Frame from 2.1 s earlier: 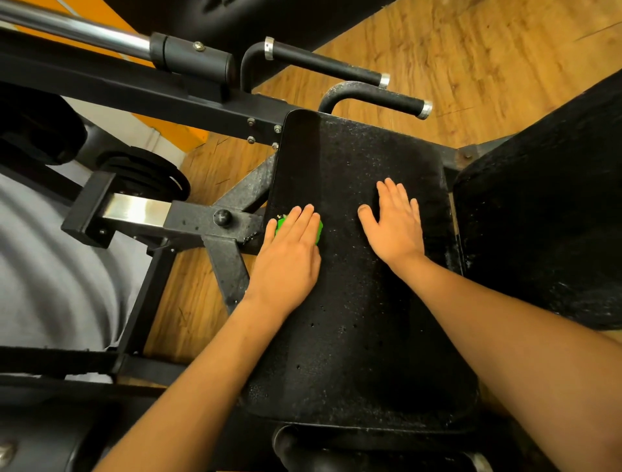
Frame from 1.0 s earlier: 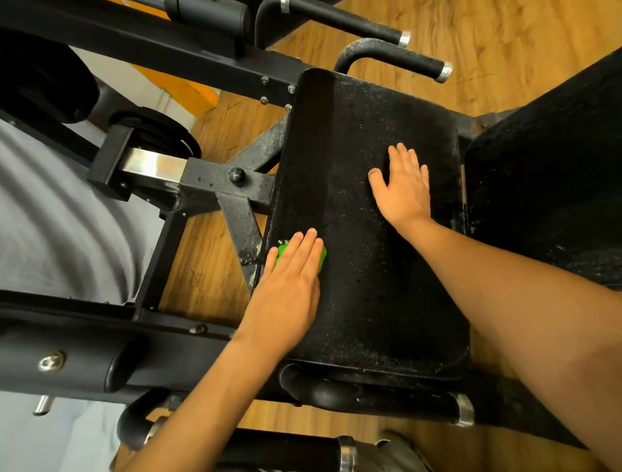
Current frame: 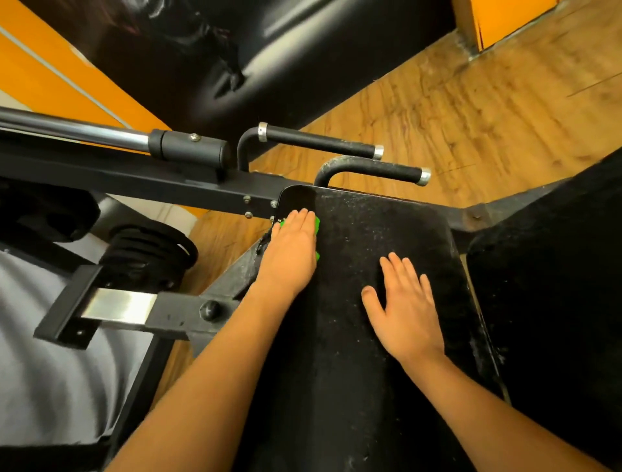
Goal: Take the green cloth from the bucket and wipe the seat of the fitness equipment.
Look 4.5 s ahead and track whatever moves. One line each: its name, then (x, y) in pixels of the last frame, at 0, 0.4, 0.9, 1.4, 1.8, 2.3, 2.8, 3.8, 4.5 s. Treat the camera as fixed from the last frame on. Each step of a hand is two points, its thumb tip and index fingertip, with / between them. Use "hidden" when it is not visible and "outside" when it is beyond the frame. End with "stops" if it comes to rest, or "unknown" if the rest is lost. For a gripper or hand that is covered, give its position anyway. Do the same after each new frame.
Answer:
green cloth: (299, 234) (305, 198) (307, 205) (306, 215) (309, 207) (306, 241) (312, 210) (306, 248) (311, 257)
left hand: (310, 236)/(309, 204) (321, 194)/(320, 185) (321, 205)/(320, 192) (323, 215)/(319, 193) (325, 208)/(321, 189) (322, 242)/(319, 216) (327, 212)/(324, 193) (323, 249)/(321, 226) (327, 263)/(325, 237)

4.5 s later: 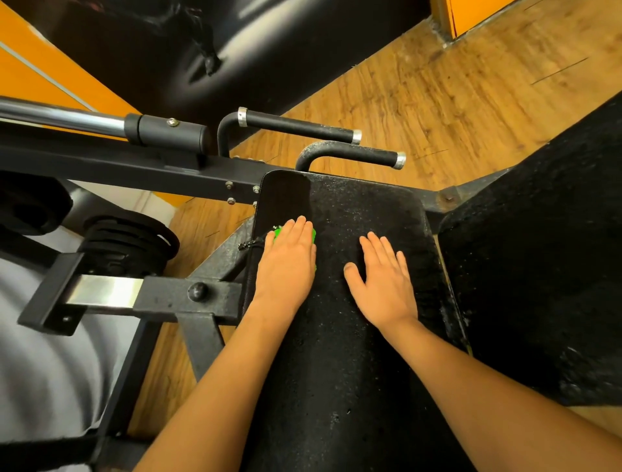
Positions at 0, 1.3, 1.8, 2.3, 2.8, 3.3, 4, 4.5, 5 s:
green cloth: (294, 238) (295, 265) (295, 310) (298, 293) (289, 345) (292, 357) (295, 399) (300, 378) (296, 213)
left hand: (310, 243)/(307, 219) (313, 270)/(308, 242) (312, 327)/(308, 291) (313, 301)/(309, 267) (305, 358)/(301, 318) (306, 375)/(303, 333) (311, 429)/(306, 374) (312, 394)/(309, 348) (308, 212)/(303, 189)

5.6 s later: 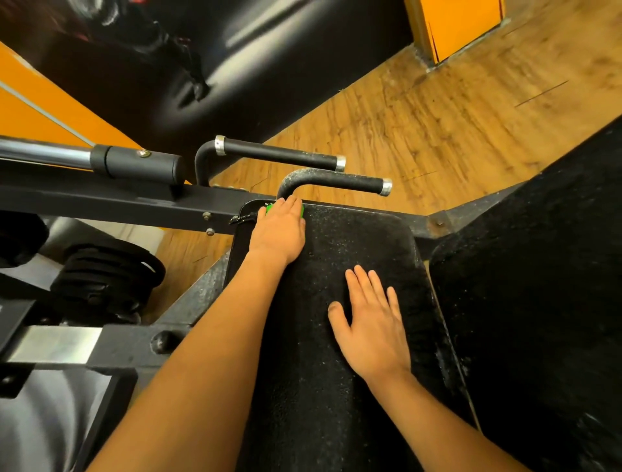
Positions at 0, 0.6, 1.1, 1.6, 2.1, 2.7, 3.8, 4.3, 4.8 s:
green cloth: (285, 213) (287, 223) (287, 221) (287, 225) (286, 238) (285, 257) (285, 286) (286, 324) (286, 329)
left hand: (300, 218)/(298, 199) (303, 226)/(299, 206) (303, 225)/(300, 205) (304, 226)/(299, 205) (303, 242)/(297, 218) (303, 260)/(296, 234) (301, 293)/(295, 264) (303, 335)/(297, 302) (304, 342)/(297, 304)

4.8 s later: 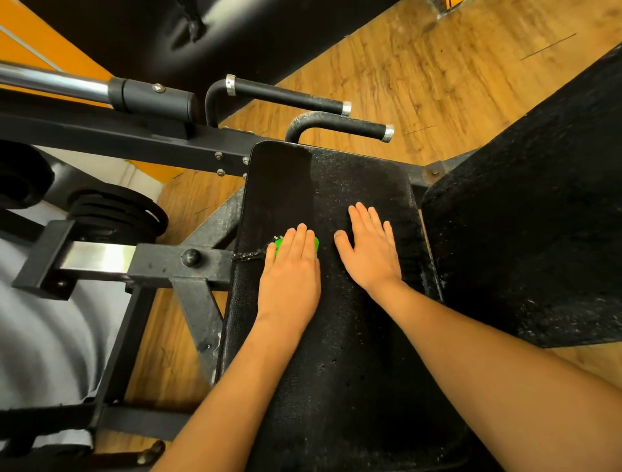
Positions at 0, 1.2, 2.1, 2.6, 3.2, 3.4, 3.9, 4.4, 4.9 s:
green cloth: (296, 249) (293, 319) (296, 349) (298, 378) (297, 277) (301, 224) (302, 157) (300, 167) (300, 182)
left hand: (312, 259)/(306, 230) (311, 337)/(304, 301) (312, 371)/(306, 327) (313, 412)/(308, 356) (311, 280)/(305, 243) (313, 223)/(308, 195) (314, 157)/(312, 145) (314, 171)/(313, 151) (314, 181)/(310, 159)

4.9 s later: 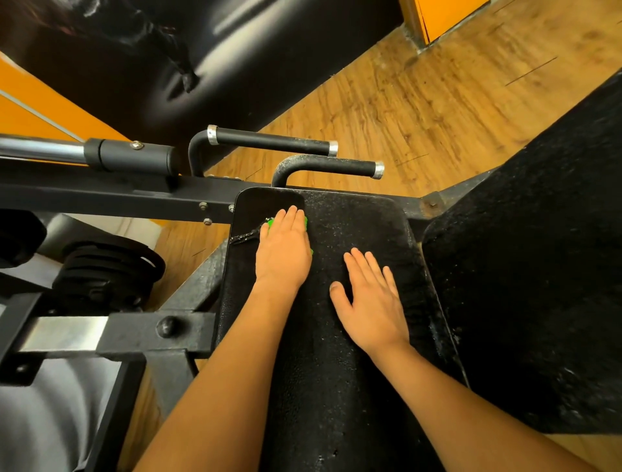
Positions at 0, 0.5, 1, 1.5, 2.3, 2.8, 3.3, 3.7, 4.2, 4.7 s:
green cloth: (289, 230) (288, 236) (284, 241) (282, 233) (282, 242) (282, 255) (281, 261) (286, 282) (286, 294) (287, 308)
left hand: (302, 228)/(298, 204) (304, 243)/(295, 213) (266, 296)/(249, 259) (263, 307)/(249, 268) (261, 306)/(246, 268) (246, 313)/(224, 270) (239, 307)/(220, 271) (235, 307)/(219, 271) stops
right hand: (338, 278)/(349, 247) (338, 279)/(350, 248) (296, 226)/(308, 202) (267, 231)/(275, 207) (272, 239)/(280, 215) (271, 254)/(282, 225) (272, 259)/(282, 232) (277, 282)/(289, 250) (276, 295)/(291, 260) (276, 308)/(289, 270)

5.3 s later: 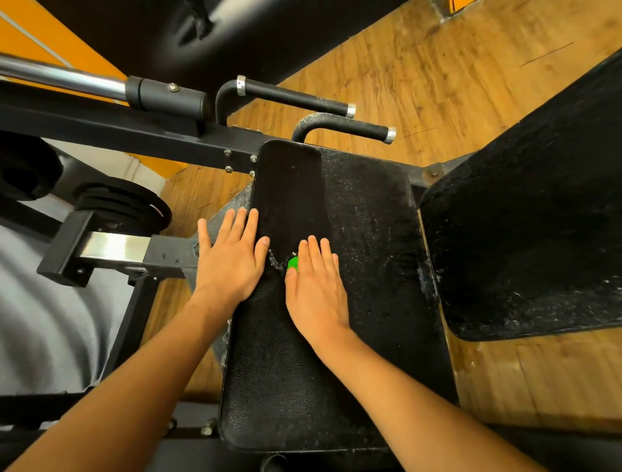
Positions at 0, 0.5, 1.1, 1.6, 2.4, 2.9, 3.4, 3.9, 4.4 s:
green cloth: (303, 268) (303, 292) (301, 328) (302, 358) (308, 222) (310, 161) (312, 160) (314, 172) (316, 174)
left hand: (262, 235)/(251, 207) (267, 234)/(257, 203) (269, 233)/(257, 204) (270, 232)/(258, 204) (271, 235)/(260, 202) (274, 231)/(263, 197) (274, 227)/(266, 197) (278, 234)/(265, 203) (284, 243)/(274, 212)
right hand: (293, 266)/(307, 235) (295, 289)/(307, 257) (291, 333)/(302, 291) (289, 367)/(305, 321) (301, 219)/(311, 196) (303, 159)/(316, 144) (306, 160)/(316, 143) (310, 171)/(319, 156) (310, 176)/(322, 157)

